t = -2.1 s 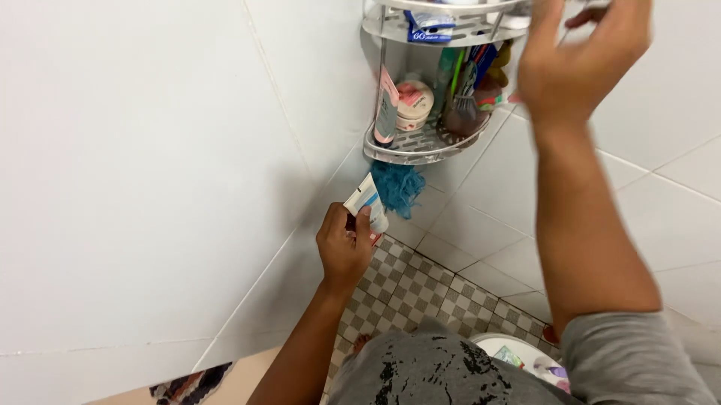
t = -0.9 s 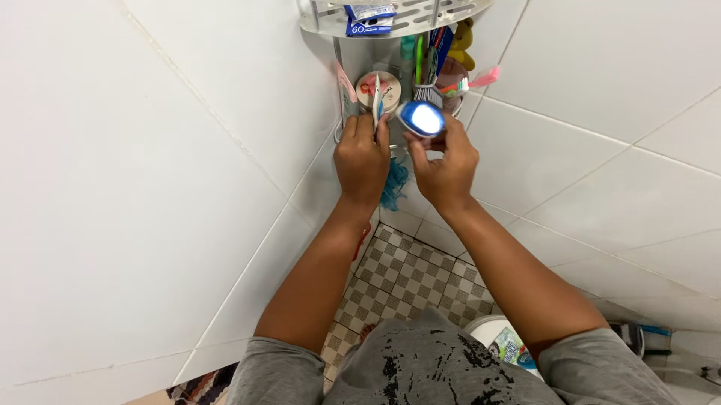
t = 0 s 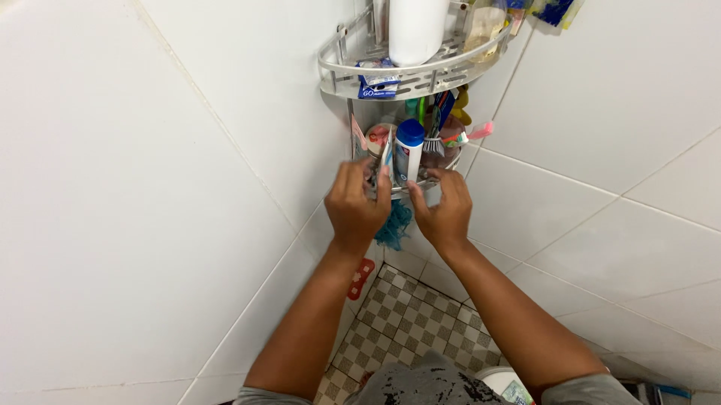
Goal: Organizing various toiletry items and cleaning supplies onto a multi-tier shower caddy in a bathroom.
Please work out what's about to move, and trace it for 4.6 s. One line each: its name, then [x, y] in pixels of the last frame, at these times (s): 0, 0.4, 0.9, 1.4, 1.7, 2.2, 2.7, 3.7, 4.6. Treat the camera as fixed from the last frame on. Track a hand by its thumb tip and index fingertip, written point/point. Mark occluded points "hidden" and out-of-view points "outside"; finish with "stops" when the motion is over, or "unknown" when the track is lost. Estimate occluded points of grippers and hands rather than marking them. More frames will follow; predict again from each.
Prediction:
small blue and white sachet: [379, 80] [376, 75] [375, 78] [408, 118] [461, 94] [444, 75] [434, 60] stops
left hand: [382, 167]/[372, 160] [366, 113]/[372, 79] [359, 100]/[368, 87] [381, 134]/[388, 124] [436, 130]/[449, 105] [410, 192]/[408, 168] [401, 242]/[403, 244] [500, 383]/[495, 382] outside
right hand: [410, 183]/[428, 172] [448, 180]/[456, 178] [452, 178]/[455, 179] [438, 160]/[449, 121] [473, 115]/[466, 97] [457, 99]/[450, 74] [468, 217]/[468, 210] outside outside

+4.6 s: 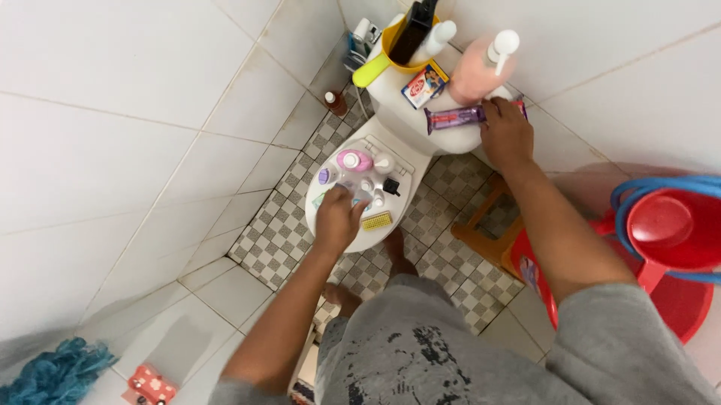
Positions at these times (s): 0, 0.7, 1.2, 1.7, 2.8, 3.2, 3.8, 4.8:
boxed bar of soap: [425, 85] [428, 92] [323, 223] outside outside outside outside outside
purple toothbrush package: [473, 115] [473, 115] [465, 120] hidden outside outside outside outside
left hand: [366, 203]/[356, 200] [425, 117]/[405, 90] [325, 246]/[306, 229] outside outside outside outside outside
right hand: [484, 126]/[485, 103] [492, 147]/[501, 123] [486, 126]/[486, 114] unknown

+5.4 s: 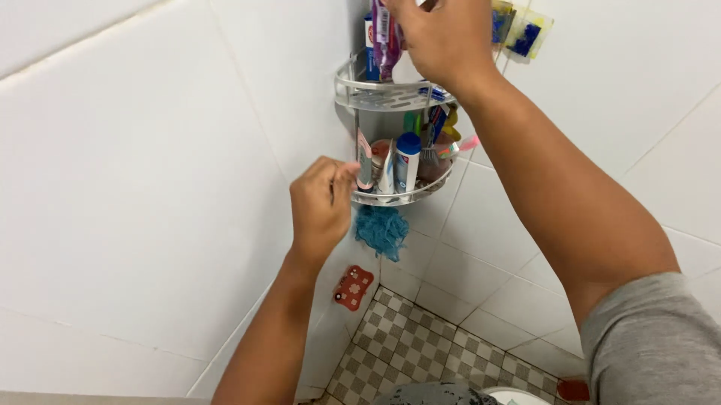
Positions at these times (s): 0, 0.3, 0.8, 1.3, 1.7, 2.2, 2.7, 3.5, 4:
purple toothbrush package: [386, 34] [360, 36] [368, 41] [373, 60] stops
left hand: [349, 161]/[349, 178] [342, 205]/[331, 220] [373, 198]/[363, 186] [375, 187]/[377, 189] [451, 297]/[450, 299] [488, 388]/[482, 385] outside outside outside
right hand: outside/[397, 7] [358, 38]/[378, 36] [369, 49]/[388, 29] [411, 85]/[418, 69] [460, 308]/[454, 313] outside outside outside outside

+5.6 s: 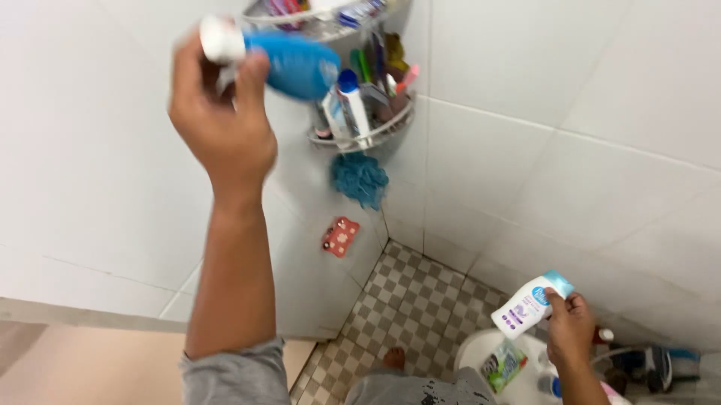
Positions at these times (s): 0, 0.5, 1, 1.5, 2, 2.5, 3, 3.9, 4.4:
blue bottle with white cap: [282, 62] [307, 40] [321, 28] hidden hidden hidden hidden hidden hidden
white bottle with light blue cap: [531, 305] [491, 292] [508, 309] [509, 354] [487, 361] [496, 399] outside [503, 373] [504, 357]
small white bottle: outside outside outside outside outside outside outside [550, 402] [503, 384]
right hand: [552, 290]/[554, 293] [509, 278]/[510, 280] [525, 301]/[531, 315] [520, 360]/[518, 348] outside outside outside outside/[569, 386] [529, 373]/[534, 361]

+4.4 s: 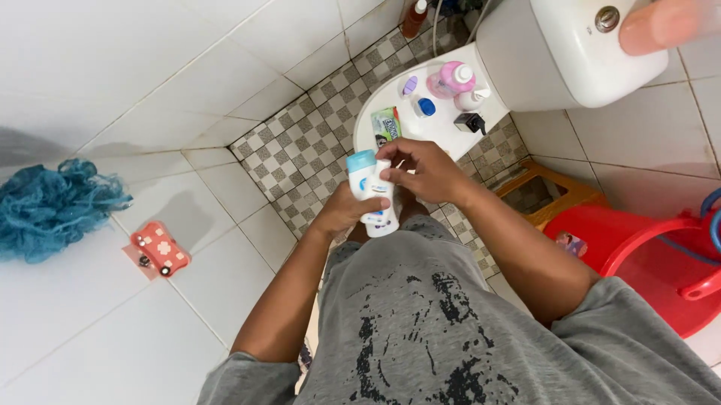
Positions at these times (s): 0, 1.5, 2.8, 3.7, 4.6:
white bottle with light blue cap: [363, 180] [378, 173] [396, 172] [321, 220] [254, 390]
small white bottle: hidden [365, 158] [389, 151] hidden hidden
small white bottle: [381, 202] [397, 180] [409, 178] [343, 223] [277, 377]
white shampoo bottle with dark blue cap: [424, 107] [425, 105] [379, 146] [304, 201] [231, 369]
purple and white Biore bottle: [409, 85] [409, 85] [409, 85] [376, 143] [236, 348]
left hand: [387, 202]/[386, 175] [408, 180]/[385, 166] [415, 197]/[402, 160] [355, 226]/[329, 206] [286, 382]/[267, 364]
right hand: [383, 176]/[378, 159] [418, 114]/[427, 94] [388, 121]/[375, 113] [390, 121]/[383, 113] [233, 341]/[196, 332]

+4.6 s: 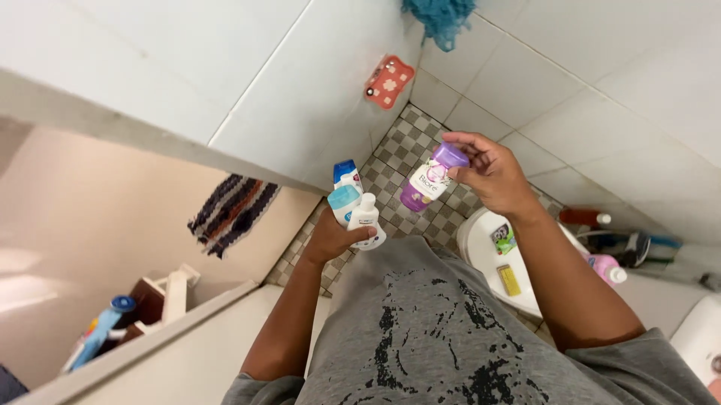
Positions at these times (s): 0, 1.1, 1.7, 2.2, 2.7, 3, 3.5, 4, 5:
white bottle with light blue cap: [345, 206] [214, 257] [106, 163] [19, 103] [0, 57] [11, 19] outside outside [202, 18]
small white bottle: hidden [202, 260] [91, 156] [6, 93] outside [5, 3] outside outside [205, 13]
small white bottle: [365, 222] [229, 249] [119, 160] [36, 101] [14, 60] [24, 24] outside outside [201, 20]
white shampoo bottle with dark blue cap: [347, 178] [195, 267] [77, 155] outside outside outside outside outside [203, 4]
purple and white Biore bottle: [434, 178] [248, 235] [150, 132] [93, 57] [40, 24] [61, 18] outside outside outside
left hand: [374, 232]/[367, 208] [235, 247]/[214, 251] [132, 168]/[106, 152] [45, 109]/[25, 94] [19, 70]/[9, 51] [27, 35]/[19, 12] outside outside [198, 25]/[202, 15]
right hand: [447, 174]/[442, 140] [234, 232]/[227, 224] [154, 138]/[150, 120] [98, 63]/[103, 51] [47, 34]/[53, 18] [72, 8]/outside outside outside [208, 0]/outside

